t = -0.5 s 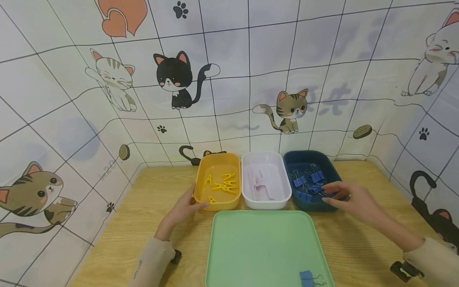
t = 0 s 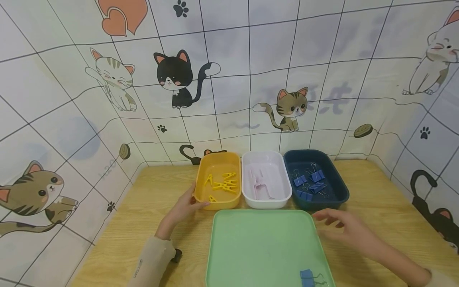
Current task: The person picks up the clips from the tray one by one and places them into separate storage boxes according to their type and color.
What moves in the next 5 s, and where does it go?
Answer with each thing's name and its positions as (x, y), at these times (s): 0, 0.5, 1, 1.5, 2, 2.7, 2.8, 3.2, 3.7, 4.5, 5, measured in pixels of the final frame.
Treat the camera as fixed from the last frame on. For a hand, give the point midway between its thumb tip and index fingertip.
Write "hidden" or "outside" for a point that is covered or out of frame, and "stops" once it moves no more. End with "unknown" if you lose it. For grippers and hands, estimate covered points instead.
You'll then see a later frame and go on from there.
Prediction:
blue binder clip: (308, 279) (308, 279) (308, 279) (308, 279) (307, 277) (312, 253) (312, 249) (315, 231) (318, 209) (320, 186) (320, 178)
right hand: (318, 225) (312, 260) (311, 275) (312, 279) (313, 279) (317, 255) (316, 251) (318, 233) (324, 212) (326, 188) (326, 181)

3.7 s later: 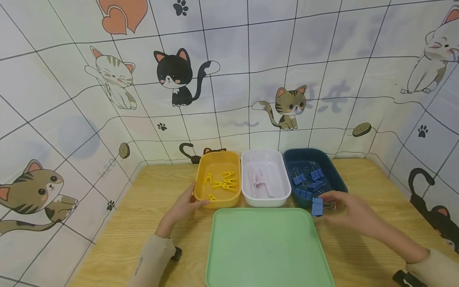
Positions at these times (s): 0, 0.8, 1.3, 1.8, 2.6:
blue binder clip: (318, 207) (320, 184) (320, 177) (319, 172) (315, 171)
right hand: (323, 210) (325, 187) (325, 179) (325, 174) (321, 172)

